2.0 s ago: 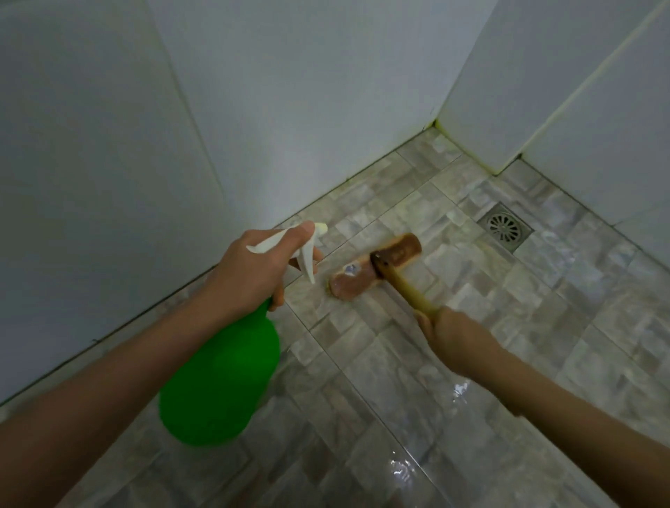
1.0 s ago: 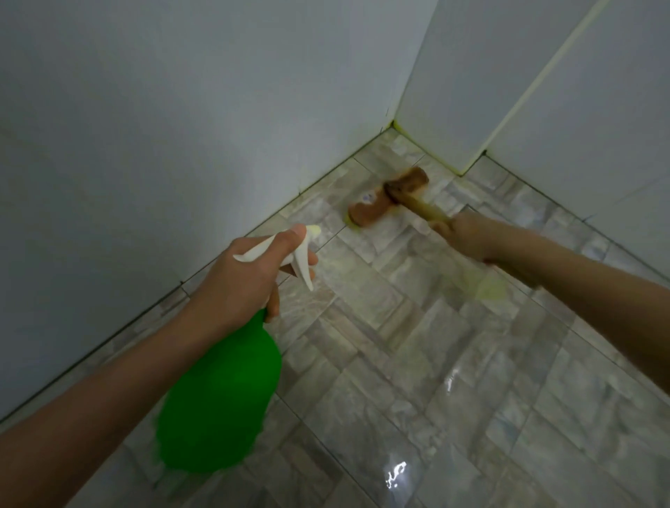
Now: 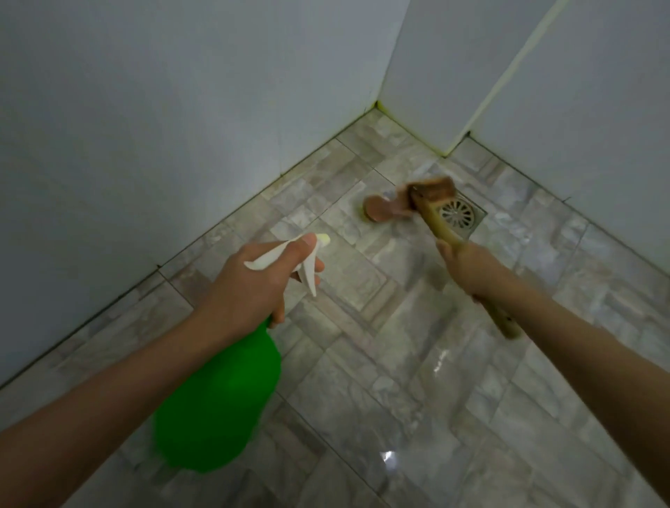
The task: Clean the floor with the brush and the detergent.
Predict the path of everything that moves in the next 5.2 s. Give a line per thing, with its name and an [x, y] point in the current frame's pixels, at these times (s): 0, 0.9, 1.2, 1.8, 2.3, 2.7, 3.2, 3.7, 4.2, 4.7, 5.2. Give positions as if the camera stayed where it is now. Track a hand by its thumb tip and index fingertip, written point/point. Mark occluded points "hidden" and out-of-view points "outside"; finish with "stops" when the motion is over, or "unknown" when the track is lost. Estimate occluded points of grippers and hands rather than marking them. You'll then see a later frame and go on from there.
green spray bottle with white trigger: [226, 377] [258, 440] [288, 460] [287, 450] [306, 449] [378, 502] outside outside outside outside outside
wooden-handled scrub brush: [424, 204] [505, 437] [511, 379] [525, 335] [550, 414] outside outside outside outside outside outside
left hand: [309, 229]/[322, 265] [361, 298]/[345, 308] [413, 323]/[388, 323] [388, 292]/[394, 324] [438, 300]/[425, 325] [542, 385]/[508, 410] outside/[655, 491] outside outside outside/[646, 502] outside/[656, 466]
right hand: [439, 242]/[457, 271] outside [538, 441]/[556, 480] [547, 388]/[565, 431] [574, 485]/outside outside outside outside outside outside outside

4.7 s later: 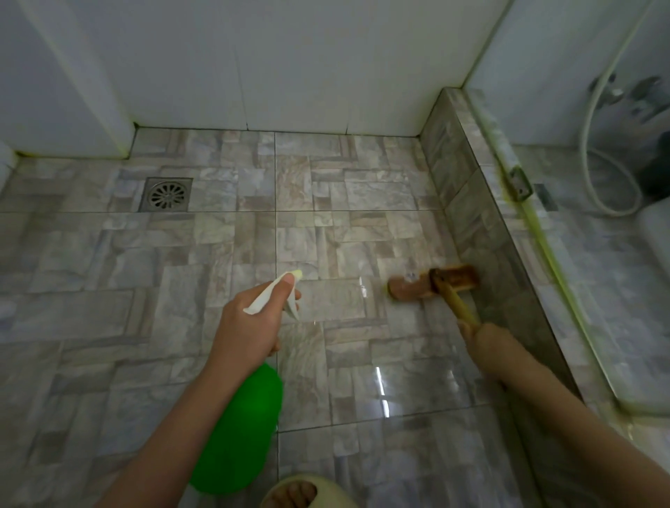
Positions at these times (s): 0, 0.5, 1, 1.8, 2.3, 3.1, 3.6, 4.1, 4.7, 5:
green spray bottle with white trigger: [246, 406] [248, 383] [245, 364] [256, 270] [245, 260] [208, 258] [170, 278] [144, 290] [100, 315] [87, 310]
wooden-handled scrub brush: [444, 288] [433, 248] [420, 207] [402, 167] [393, 136] [307, 137] [275, 137] [260, 187] [206, 163] [227, 179]
left hand: [286, 270]/[302, 295] [278, 250]/[296, 271] [272, 239]/[292, 263] [273, 173]/[292, 190] [259, 165]/[278, 183] [216, 157]/[238, 179] [164, 177]/[194, 188] [127, 182]/[161, 196] [72, 204]/[114, 219] [51, 201]/[97, 215]
right hand: [460, 320]/[475, 343] [441, 274]/[454, 300] [427, 233]/[439, 253] [410, 195]/[417, 212] [391, 153]/[389, 160] [306, 158]/[303, 168] [277, 164]/[276, 173] [267, 206]/[278, 219] [216, 179]/[227, 195] [231, 197]/[244, 211]

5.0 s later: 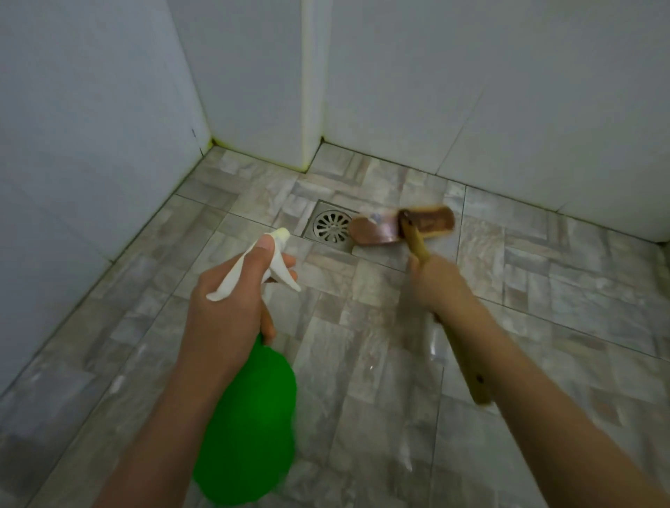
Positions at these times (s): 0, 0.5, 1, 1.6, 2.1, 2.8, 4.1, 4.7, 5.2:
green spray bottle with white trigger: [253, 401] [205, 390] [55, 454] [9, 492] outside outside outside outside outside
wooden-handled scrub brush: [411, 231] [370, 172] [339, 229] [228, 196] [210, 175] [146, 235] [158, 236] [264, 181] [279, 178]
left hand: [261, 232]/[301, 263] [211, 220]/[249, 236] [113, 221]/[175, 255] outside/[80, 292] outside/[67, 277] outside/[15, 296] outside outside outside
right hand: [411, 256]/[415, 273] [368, 196]/[368, 196] [342, 250]/[354, 270] [239, 217]/[253, 229] [218, 187]/[248, 205] [176, 242]/[210, 252] [180, 244]/[216, 249] [251, 191]/[239, 202] [263, 186]/[245, 206]

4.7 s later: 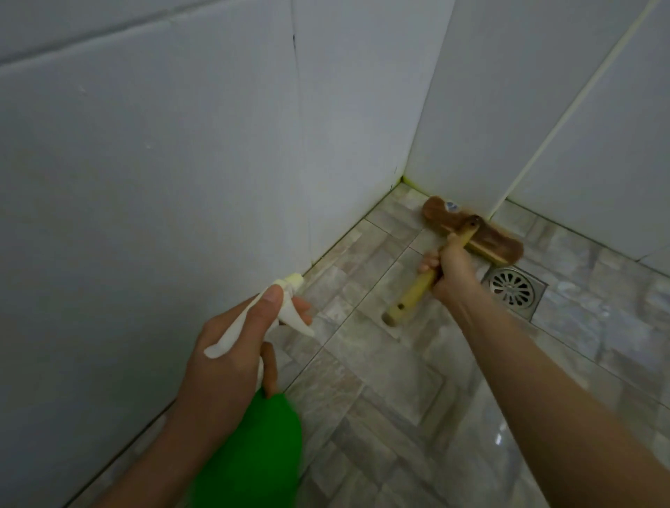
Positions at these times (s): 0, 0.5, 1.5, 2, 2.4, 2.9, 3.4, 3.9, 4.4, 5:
green spray bottle with white trigger: [256, 438] [243, 441] [242, 455] [250, 457] [235, 476] outside outside outside outside outside
wooden-handled scrub brush: [467, 233] [479, 232] [431, 221] [407, 215] [437, 236] [478, 263] [429, 286] [348, 373] [338, 369] [247, 376]
left hand: [267, 288]/[314, 309] [252, 297]/[302, 315] [264, 297]/[285, 318] [268, 306]/[282, 349] [249, 318]/[267, 355] [226, 339]/[281, 350] [205, 358]/[255, 369] [89, 412]/[165, 426] outside outside

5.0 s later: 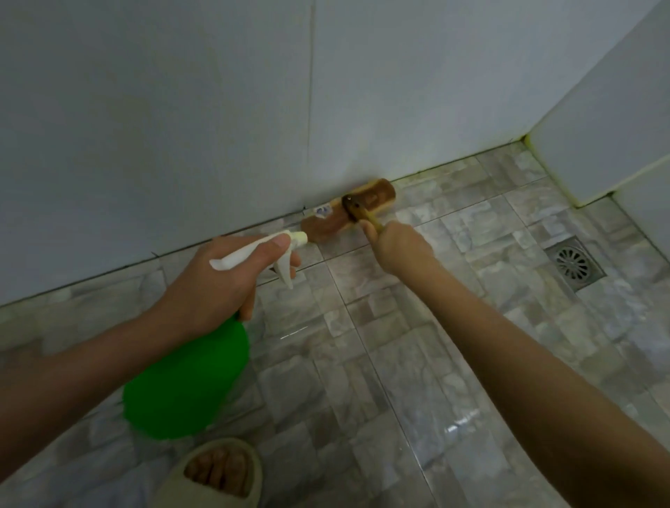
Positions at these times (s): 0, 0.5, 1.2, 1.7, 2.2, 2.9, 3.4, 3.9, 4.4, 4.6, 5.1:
green spray bottle with white trigger: [197, 364] [195, 371] [267, 414] [325, 432] [380, 389] [413, 326] [428, 334] [411, 416] [428, 467] [439, 471] outside
wooden-handled scrub brush: [359, 212] [360, 223] [439, 423] [499, 493] [532, 428] [556, 348] [591, 309] [550, 409] outside outside outside
left hand: [279, 226]/[302, 258] [278, 238]/[300, 264] [369, 296]/[378, 318] [438, 336]/[438, 353] [487, 302]/[477, 332] [506, 254]/[506, 284] [534, 264]/[527, 296] [552, 363]/[533, 373] [577, 415]/[540, 424] [606, 442]/[561, 457] outside
right hand: [364, 220]/[382, 246] [366, 235]/[383, 265] [451, 463]/[468, 477] outside [531, 458]/[538, 500] [548, 369]/[540, 406] [585, 319]/[582, 356] [544, 433]/[546, 474] outside outside outside

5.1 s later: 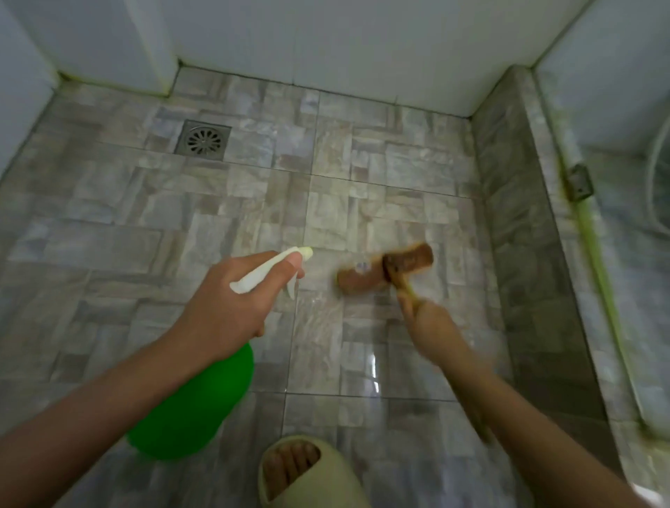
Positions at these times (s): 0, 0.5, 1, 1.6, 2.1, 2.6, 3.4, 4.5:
green spray bottle with white trigger: [204, 388] [292, 388] [299, 369] [298, 352] [265, 358] [260, 341] [273, 296] [193, 279]
wooden-handled scrub brush: [397, 275] [449, 264] [472, 322] [467, 235] [462, 206] [465, 196] [451, 184] [340, 138]
left hand: [298, 244]/[308, 272] [368, 270]/[366, 300] [356, 235]/[361, 259] [343, 215]/[355, 245] [296, 225]/[318, 246] [280, 225]/[307, 232] [290, 170]/[309, 184] [186, 174]/[221, 182]
right hand: [402, 292]/[410, 320] [452, 275]/[454, 300] [475, 340]/[474, 373] [467, 237]/[466, 268] [460, 216]/[461, 247] [463, 208]/[466, 229] [467, 232]/[466, 239] [358, 171]/[370, 199]

